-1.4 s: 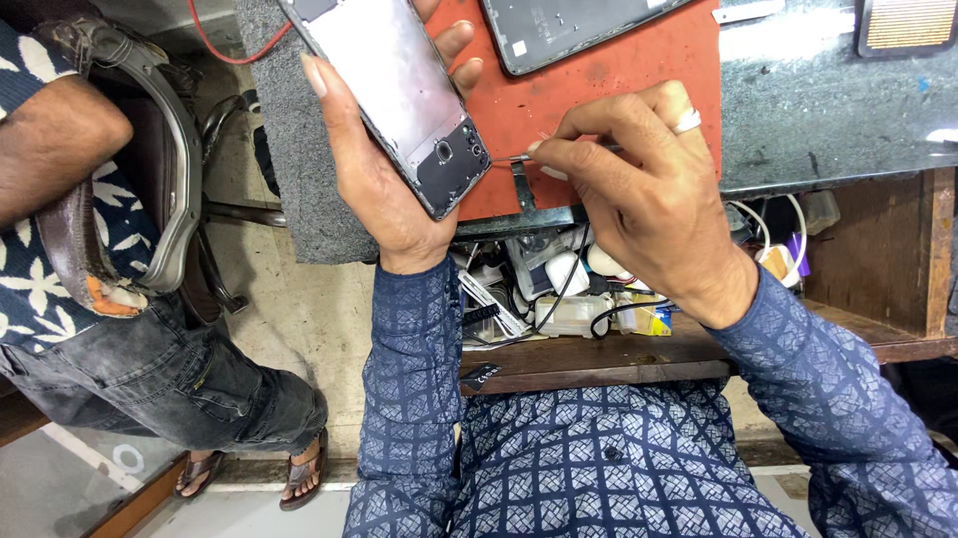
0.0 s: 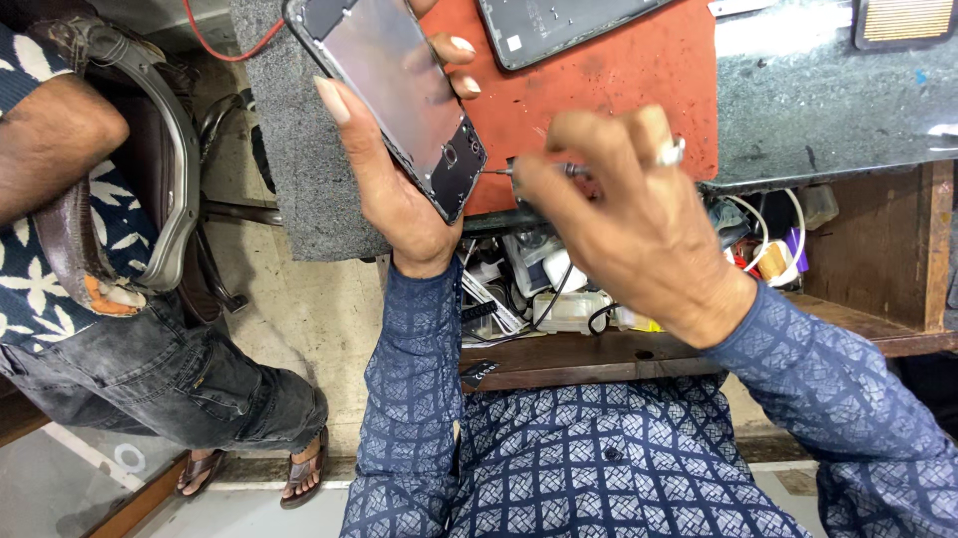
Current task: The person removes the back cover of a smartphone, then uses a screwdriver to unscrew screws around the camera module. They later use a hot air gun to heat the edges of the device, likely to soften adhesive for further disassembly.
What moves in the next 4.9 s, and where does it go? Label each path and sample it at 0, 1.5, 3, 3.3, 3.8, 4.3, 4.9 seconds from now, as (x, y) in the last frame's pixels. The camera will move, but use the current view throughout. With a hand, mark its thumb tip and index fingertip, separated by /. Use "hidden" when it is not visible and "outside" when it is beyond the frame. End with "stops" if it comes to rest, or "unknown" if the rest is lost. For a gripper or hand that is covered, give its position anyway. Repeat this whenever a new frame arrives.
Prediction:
precision screwdriver: (569, 170) (566, 156) (572, 157) (571, 157) (568, 148) stops
left hand: (321, 112)/(398, 34) (323, 97)/(408, 30) (325, 95)/(407, 26) (323, 100)/(401, 24) (311, 100)/(394, 32) (306, 102)/(378, 18) (309, 101)/(383, 28)
right hand: (529, 178)/(558, 159) (561, 170)/(531, 138) (595, 168)/(551, 153) (578, 163)/(538, 153) (542, 171)/(540, 131) (562, 165)/(528, 125) (555, 176)/(517, 126)

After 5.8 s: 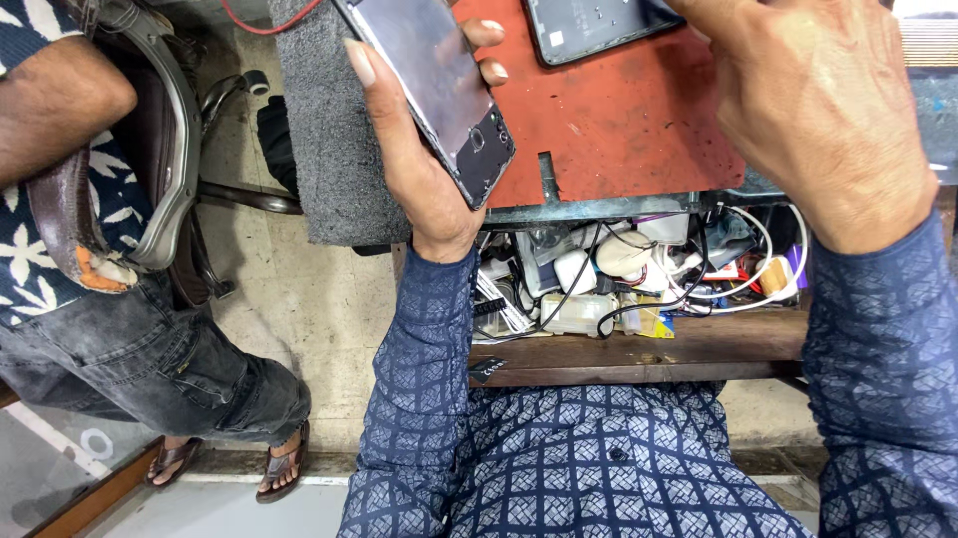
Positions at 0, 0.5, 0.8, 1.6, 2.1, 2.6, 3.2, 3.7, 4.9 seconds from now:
smartphone with exposed back: (427, 78) (430, 80) (413, 82) (404, 89) stops
precision screwdriver: (681, 21) (731, 66) (584, 185) (577, 184) (578, 169) (581, 172) (593, 189) (586, 179) (587, 176)
left hand: (349, 79)/(430, 15) (349, 82)/(434, 20) (333, 90)/(411, 18) (323, 95)/(412, 25) (319, 93)/(399, 18) (318, 95)/(394, 19) (323, 94)/(402, 22) stops
right hand: (765, 58)/(712, 24) (700, 93)/(675, 77) (601, 193)/(562, 180) (552, 198)/(560, 188) (560, 195)/(538, 148) (558, 192)/(533, 153) (594, 198)/(555, 184) (580, 190)/(552, 183) (575, 194)/(536, 155)

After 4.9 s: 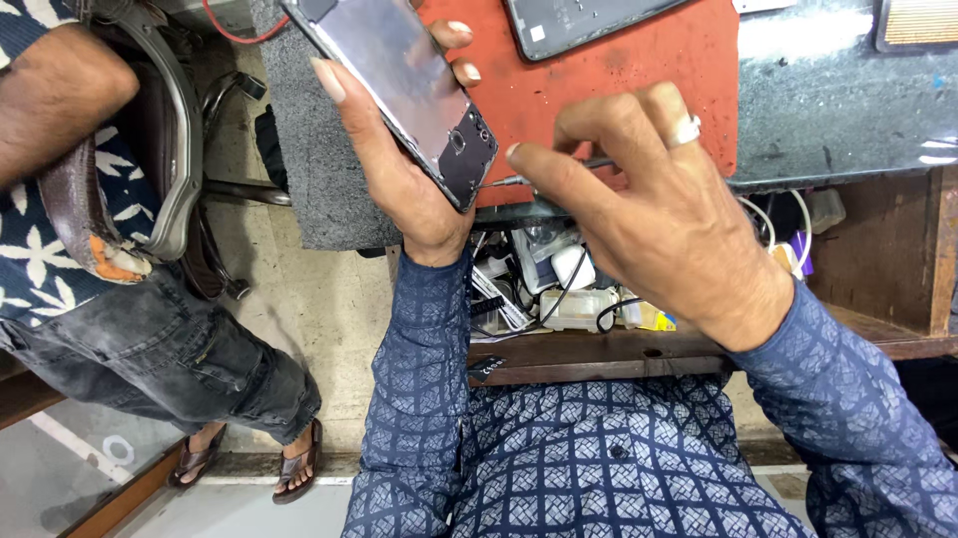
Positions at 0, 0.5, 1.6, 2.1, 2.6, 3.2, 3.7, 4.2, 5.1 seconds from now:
precision screwdriver: (576, 167) (678, 60) (552, 167) (547, 167) (545, 160) (548, 153) (548, 149) (726, 21) (624, 97)
left hand: (315, 93)/(397, 22) (323, 96)/(390, 17) (316, 92)/(380, 11) (315, 91)/(392, 14) (321, 88)/(410, 29) (320, 91)/(407, 28) (318, 96)/(405, 25) (328, 91)/(401, 18) (331, 89)/(405, 15)
right hand: (566, 185)/(526, 148) (685, 91)/(648, 61) (545, 183)/(505, 163) (538, 191)/(495, 163) (543, 163)/(511, 145) (548, 168)/(499, 134) (557, 175)/(492, 138) (756, 65)/(698, 33) (658, 106)/(617, 91)

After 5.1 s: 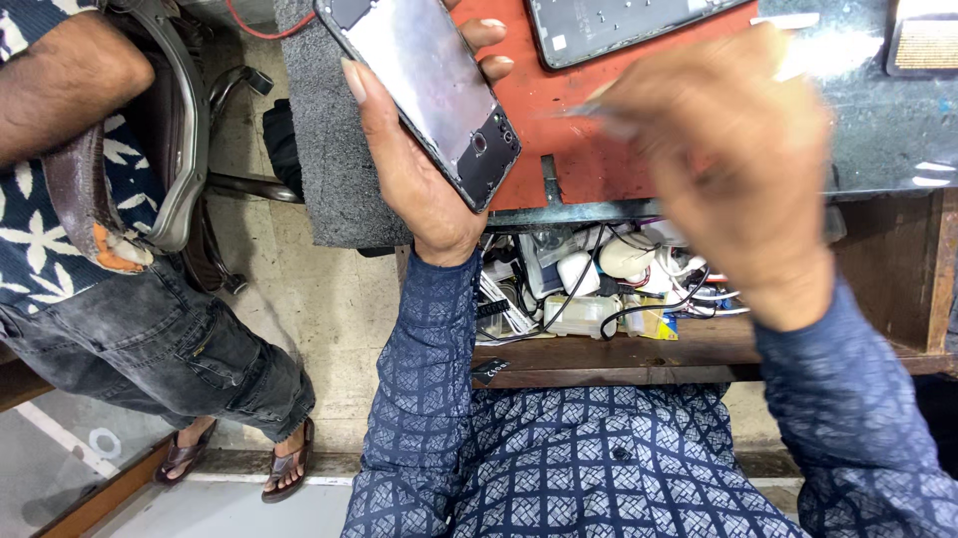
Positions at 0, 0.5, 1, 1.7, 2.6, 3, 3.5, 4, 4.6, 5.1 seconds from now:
precision screwdriver: (636, 108) (575, 151) (574, 149) (572, 139) (589, 130) (632, 108) (575, 154) (741, 24) (698, 4) (570, 128)
right hand: (670, 118)/(630, 101) (575, 153)/(541, 149) (555, 162)/(558, 143) (564, 160)/(528, 124) (613, 139)/(570, 130) (643, 123)/(618, 96) (590, 155)/(535, 132) (732, 47)/(720, 25) (762, 41)/(736, 20) (583, 128)/(558, 125)

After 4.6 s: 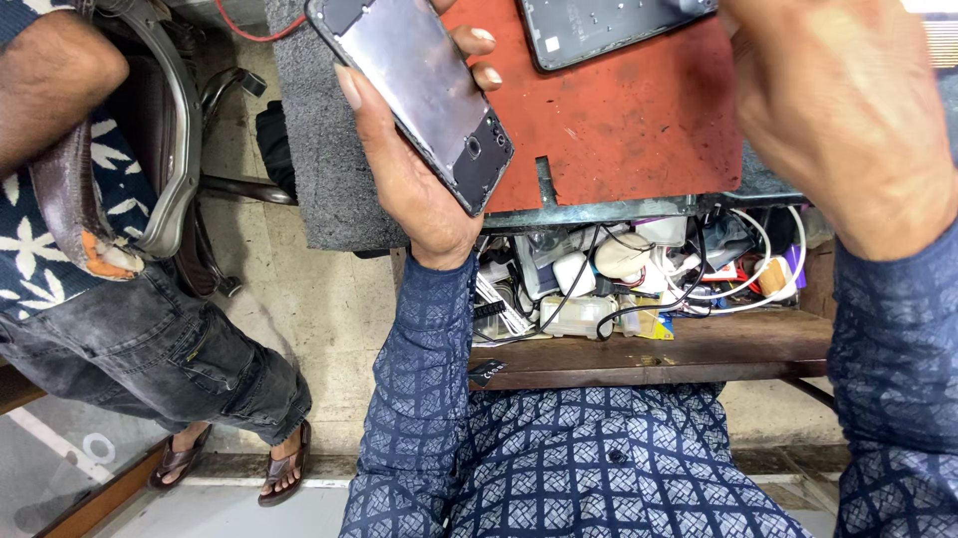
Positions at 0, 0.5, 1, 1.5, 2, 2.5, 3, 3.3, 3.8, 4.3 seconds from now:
precision screwdriver: (695, 6) (565, 132) (563, 134) (571, 120) (570, 121) (568, 127) (587, 111) (598, 102) (616, 87) (557, 148)
right hand: (760, 43)/(733, 21) (579, 131)/(552, 129) (554, 138)/(542, 123) (561, 141)/(522, 112) (578, 137)/(527, 98) (555, 152)/(525, 104) (762, 21)/(748, 8) (751, 27)/(727, 16) (651, 108)/(622, 93) (563, 170)/(513, 152)

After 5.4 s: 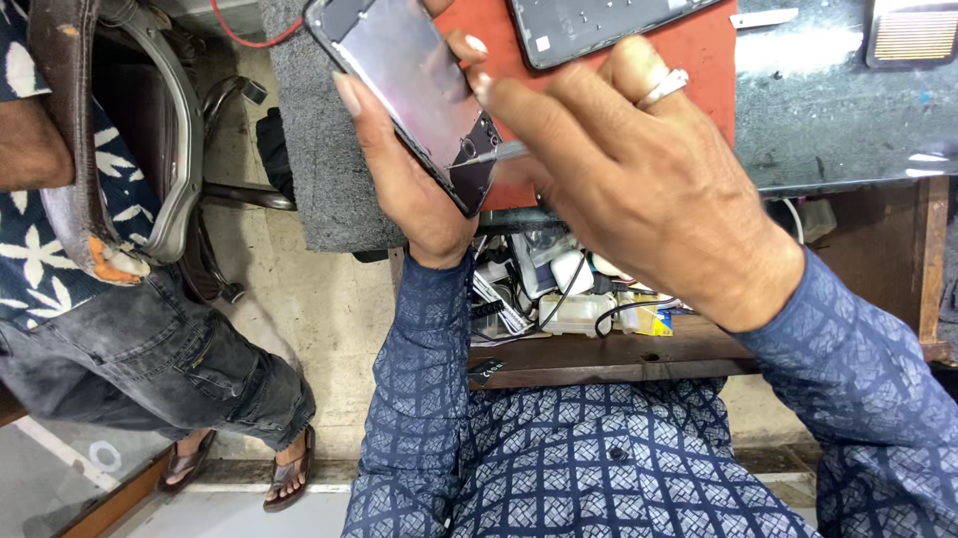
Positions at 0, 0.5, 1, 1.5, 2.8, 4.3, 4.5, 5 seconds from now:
smartphone with exposed back: (406, 90) (404, 89) (401, 88) (410, 84) (556, 155) (561, 140) (556, 149) (553, 156)
precision screwdriver: (546, 143) (546, 142) (647, 55) hidden (753, 90) (669, 90) (677, 85) (655, 85)
left hand: (329, 94)/(416, 21) (331, 97)/(415, 25) (329, 99)/(400, 28) (351, 92)/(407, 11) (589, 208)/(565, 101) (606, 181)/(597, 93) (631, 150)/(638, 85) (646, 114)/(643, 72)
right hand: (524, 160)/(496, 113) (539, 153)/(499, 114) (671, 90)/(631, 57) (727, 15)/outside (731, 102)/(778, 33) (657, 108)/(646, 60) (700, 83)/(663, 36) (674, 85)/(647, 33)

